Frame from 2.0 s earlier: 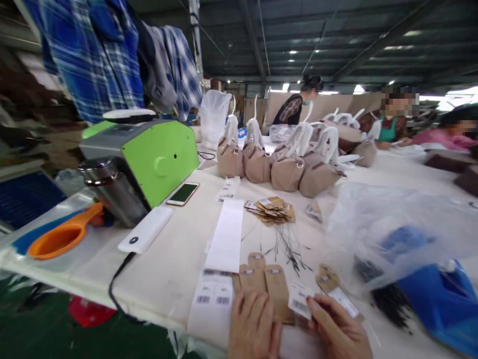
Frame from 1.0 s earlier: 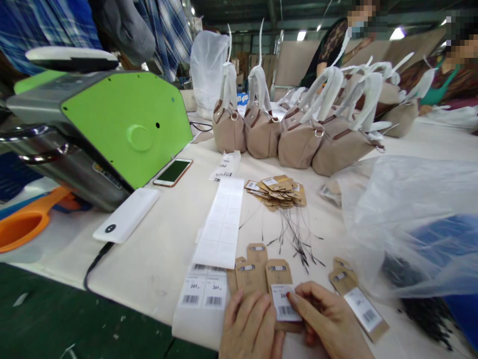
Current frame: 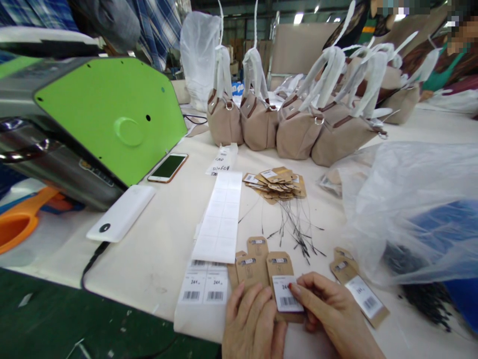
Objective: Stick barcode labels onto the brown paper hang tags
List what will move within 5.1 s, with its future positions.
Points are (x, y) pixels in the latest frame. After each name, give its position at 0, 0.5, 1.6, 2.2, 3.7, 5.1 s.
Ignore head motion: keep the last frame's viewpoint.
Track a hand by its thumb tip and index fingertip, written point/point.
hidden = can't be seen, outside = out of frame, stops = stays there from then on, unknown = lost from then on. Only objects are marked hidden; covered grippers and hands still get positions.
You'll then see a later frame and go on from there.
brown paper hang tag: (285, 285) (284, 285) (284, 285) (284, 285) (280, 287) (289, 294)
right hand: (292, 282)/(294, 298) (289, 283)/(293, 300) (288, 285)/(293, 302) (288, 285)/(292, 298) (297, 307)/(282, 281) (289, 268)/(286, 262)

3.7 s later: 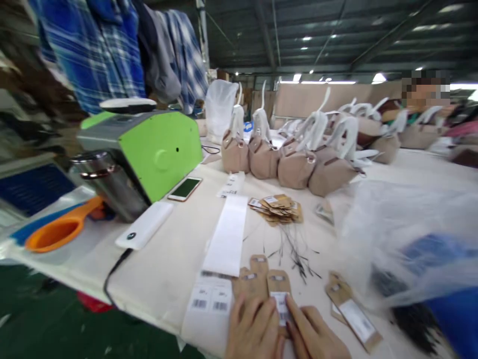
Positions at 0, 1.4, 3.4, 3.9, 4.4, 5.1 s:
brown paper hang tag: (279, 298) (286, 303) hidden hidden (340, 299) (340, 299)
barcode label backing sheet: (208, 308) (208, 308) (218, 311) (217, 310) (216, 308) (211, 301)
left hand: (280, 326)/(281, 315) (282, 331)/(282, 315) (194, 336)/(180, 320) unknown
right hand: (295, 325)/(282, 297) (288, 284)/(286, 279) unknown

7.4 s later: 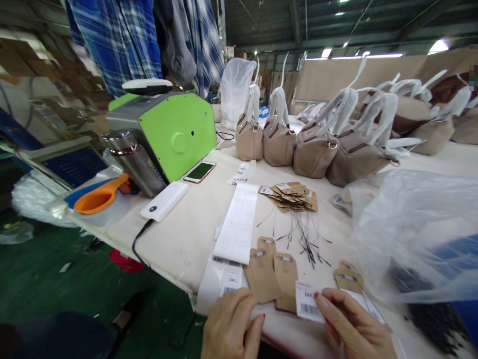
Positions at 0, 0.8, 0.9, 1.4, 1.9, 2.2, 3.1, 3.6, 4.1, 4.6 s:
white barcode label: (309, 301) (301, 286) (302, 286) (299, 286) (302, 283) (298, 266) (304, 279) (307, 276) (305, 281) (290, 283)
left hand: (251, 314)/(255, 302) (275, 309)/(278, 293) (271, 304)/(278, 290) (281, 304)/(285, 289) (279, 302)/(282, 286) (279, 300)/(281, 286) (281, 300)/(281, 288) (282, 300)/(282, 288) (282, 299)/(284, 288) (278, 296)/(279, 292)
right hand: (318, 295)/(313, 302) (308, 280)/(307, 288) (309, 280)/(310, 287) (306, 279)/(306, 289) (307, 275)/(308, 285) (306, 260)/(307, 267) (312, 273)/(313, 280) (312, 271)/(312, 276) (309, 272)/(312, 284) (294, 273)/(297, 289)

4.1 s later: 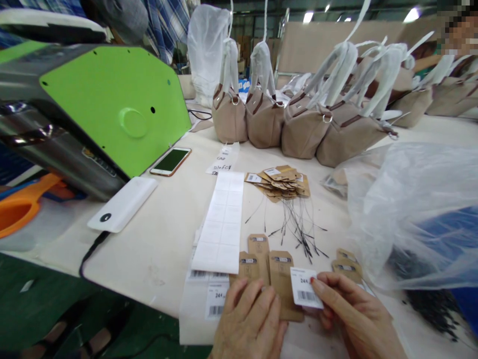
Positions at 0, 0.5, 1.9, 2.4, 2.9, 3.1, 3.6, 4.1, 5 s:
white barcode label: (306, 287) (289, 293) (286, 292) stops
right hand: (312, 280)/(313, 287) (294, 283)/(297, 296) (291, 282)/(293, 297) (290, 282)/(292, 296) (289, 286)/(291, 298) (289, 285)/(292, 297) (290, 280)/(299, 285) (296, 313)/(285, 285) (285, 260)/(289, 264)

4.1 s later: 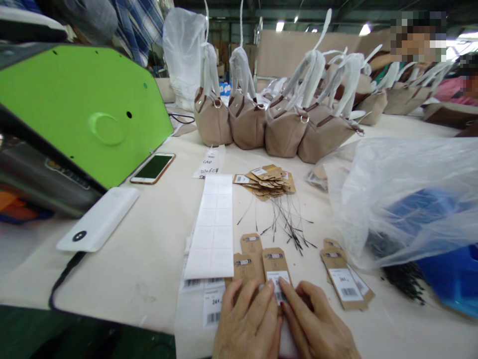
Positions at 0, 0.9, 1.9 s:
white barcode label: (279, 287) (281, 290) (290, 288)
brown paper hang tag: (277, 279) (280, 282) (290, 282)
left hand: (273, 310)/(278, 298) (276, 318)/(280, 304) (280, 324)/(283, 300)
right hand: (293, 306)/(280, 281) (278, 257)/(282, 259) (297, 254)/(300, 267)

